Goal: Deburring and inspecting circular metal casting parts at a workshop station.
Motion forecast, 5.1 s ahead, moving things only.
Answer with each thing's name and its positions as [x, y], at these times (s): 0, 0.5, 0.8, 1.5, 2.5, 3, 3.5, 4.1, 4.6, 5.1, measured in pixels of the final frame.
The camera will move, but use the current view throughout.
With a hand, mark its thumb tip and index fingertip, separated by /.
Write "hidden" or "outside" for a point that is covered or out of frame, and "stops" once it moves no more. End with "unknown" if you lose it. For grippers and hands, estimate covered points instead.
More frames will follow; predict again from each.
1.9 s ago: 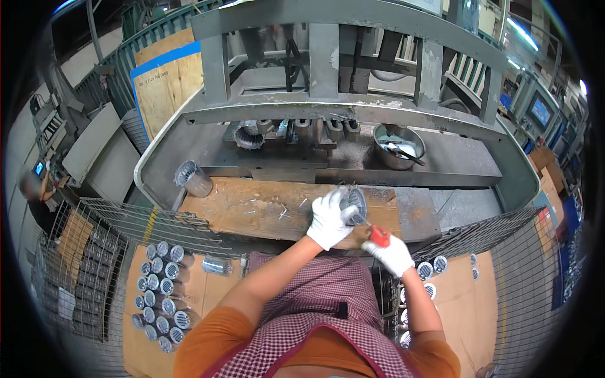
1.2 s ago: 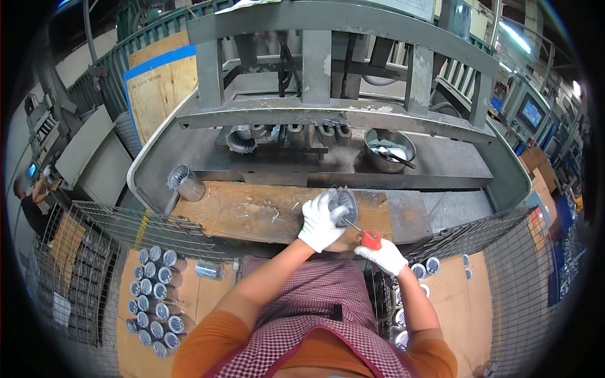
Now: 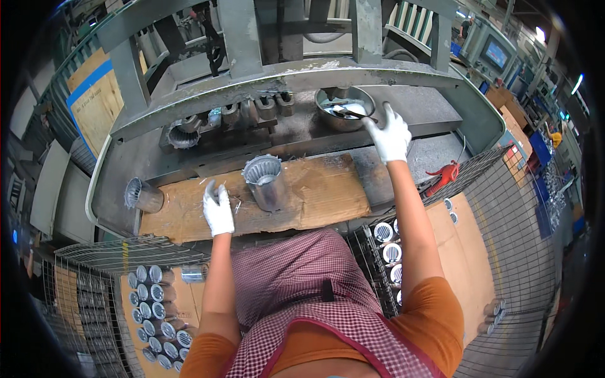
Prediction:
dark-handled brush: [355, 114] [347, 118] [277, 111] [335, 79] [352, 116] stops
finned cylindrical metal casting: [267, 182] [267, 182] [267, 182] [267, 182] [312, 232] [412, 242] [428, 233] stops
finned cylindrical metal casting: [144, 196] [144, 196] [144, 196] [144, 196] [144, 196] [144, 196] [144, 196] [144, 196] [144, 196] [190, 199]
left hand: [222, 187]/[214, 182] [225, 187]/[220, 183] [225, 188]/[223, 184] [225, 190]/[223, 185] [320, 279]/[299, 246] [301, 205]/[288, 183] [292, 206]/[284, 192] [298, 204]/[290, 192] [198, 177]/[180, 169] [196, 197]/[191, 194]
right hand: [368, 120]/[390, 103] [354, 135]/[360, 126] [300, 127]/[301, 114] [351, 83]/[353, 80] [363, 225]/[313, 208] [436, 242]/[424, 232] [420, 233]/[439, 228] [445, 194]/[449, 191] [412, 158]/[415, 165] [412, 155]/[416, 160]

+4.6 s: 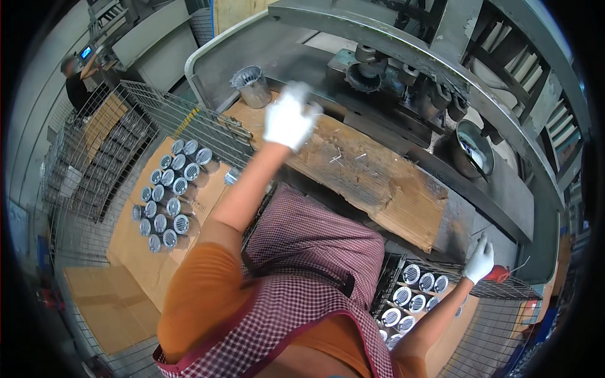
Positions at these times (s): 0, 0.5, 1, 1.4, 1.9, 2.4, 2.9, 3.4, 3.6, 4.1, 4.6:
finned cylindrical metal casting: [251, 87] [296, 119] [311, 132] stops
finned cylindrical metal casting: [232, 177] [232, 177] [232, 177] [235, 178] [220, 205] [215, 206] [217, 209] [206, 197] [187, 155] [246, 79] [259, 103]
left hand: [319, 106]/[305, 87] [302, 121]/[297, 115] [270, 180]/[269, 178] [248, 187]/[240, 173] [236, 218]/[234, 202] [230, 207]/[231, 207] [216, 205]/[217, 201] [199, 198]/[197, 192] [168, 163]/[167, 158] [237, 72]/[240, 66] [265, 82]/[253, 74]

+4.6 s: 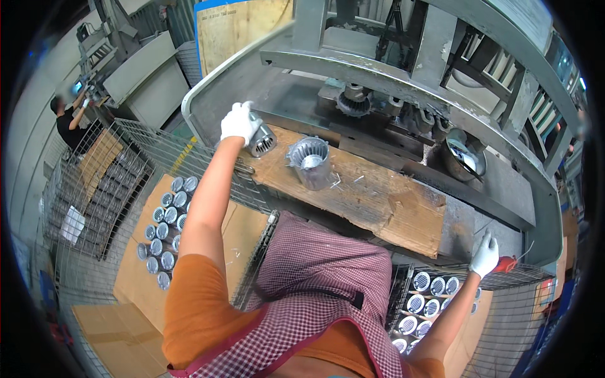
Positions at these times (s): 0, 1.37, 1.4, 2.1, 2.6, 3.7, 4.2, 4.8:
finned cylindrical metal casting: [258, 138] [250, 129] stops
left hand: [262, 118]/[250, 110] [365, 190]/[364, 178] [364, 188]/[363, 176] [362, 183]/[364, 164] [365, 190]/[364, 177] [372, 195]/[372, 175] [371, 196]/[367, 187] [379, 190]/[379, 175]
right hand: [488, 231]/[485, 239] [482, 229]/[476, 238] [482, 229]/[476, 238] [482, 224]/[475, 234] [482, 230]/[477, 239] [487, 232]/[483, 244] [486, 233]/[484, 241] [453, 177]/[456, 171]

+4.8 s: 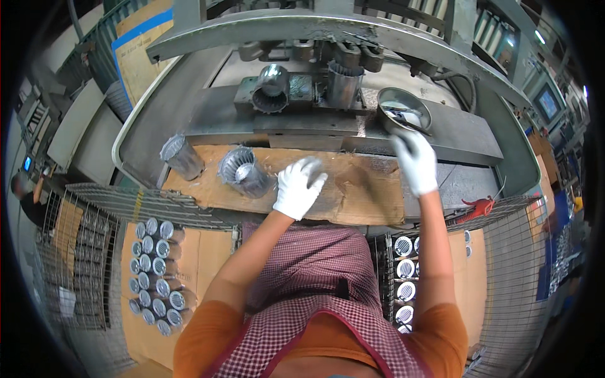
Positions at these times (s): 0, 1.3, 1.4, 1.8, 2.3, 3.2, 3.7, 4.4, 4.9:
red air blow gun: [480, 209] [480, 209] [480, 209] [480, 209] [480, 209] [480, 209] [481, 206] [390, 218] [389, 213]
finned cylindrical metal casting: [245, 172] [245, 172] [245, 172] [250, 177] [227, 141] [237, 96] [242, 96] stops
finned cylindrical metal casting: [344, 85] [344, 85] [344, 85] [344, 85] [344, 85] [344, 85] [344, 85] [365, 176] [361, 180]
finned cylindrical metal casting: [271, 90] [311, 82] [314, 82] [314, 90] stops
left hand: [323, 177]/[318, 161] [316, 97]/[310, 88] [320, 96]/[314, 86] [267, 148]/[240, 161] [208, 130]/[216, 130] [260, 107]/[246, 107] [335, 180]/[301, 140] [367, 192]/[378, 168] [358, 195]/[369, 171]
right hand: [396, 140]/[398, 133] [308, 117]/[327, 113] [307, 115]/[326, 113] [311, 110]/[326, 109] [423, 155]/[429, 155] [464, 184]/[459, 184] [472, 199]/[485, 200] [379, 223]/[383, 214] [379, 221]/[392, 222]

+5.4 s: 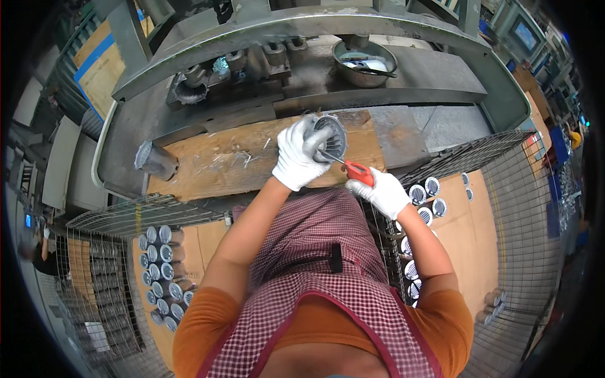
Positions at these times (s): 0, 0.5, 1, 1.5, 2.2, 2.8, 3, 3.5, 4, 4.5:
red air blow gun: [359, 174] [471, 132] [469, 146] stops
dark-handled brush: [375, 72] [375, 72] [375, 72] [373, 63] [284, 57] [338, 20] [363, 51] [374, 70] stops
finned cylindrical metal casting: [326, 139] [298, 137] [284, 135] [284, 135] [284, 135] [284, 135] [285, 138] [330, 164] [437, 210] [447, 228]
left hand: [329, 158]/[328, 129] [318, 163]/[289, 126] [256, 147]/[234, 135] [262, 147]/[248, 135] [268, 147]/[260, 138] [267, 149]/[252, 134] [294, 148]/[270, 128] [331, 200]/[312, 175] [328, 171]/[315, 136] [314, 162]/[312, 148]
right hand: [348, 184]/[363, 179] [457, 129]/[463, 123] [425, 112]/[448, 98] [382, 74]/[384, 67] [302, 73]/[303, 62] [355, 29]/[355, 27] [375, 58]/[378, 55] [385, 136]/[386, 122] [455, 217]/[445, 208] [445, 220]/[460, 227]

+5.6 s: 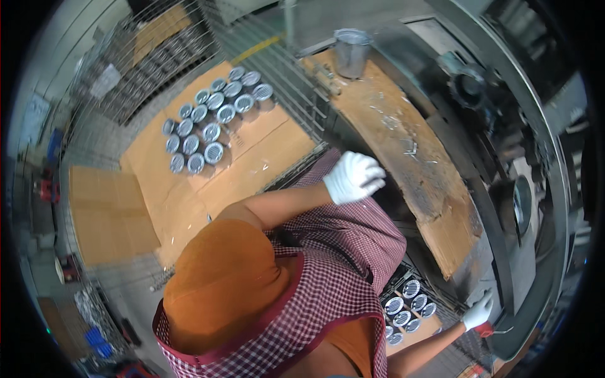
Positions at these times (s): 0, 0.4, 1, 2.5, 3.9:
finned cylindrical metal casting: [216, 154] [216, 154] [214, 158] [329, 95] [372, 77]
left hand: [380, 183]/[379, 175] [237, 156]/[224, 152] [223, 152]/[216, 153] [310, 101]/[299, 95] [410, 126]/[415, 108]

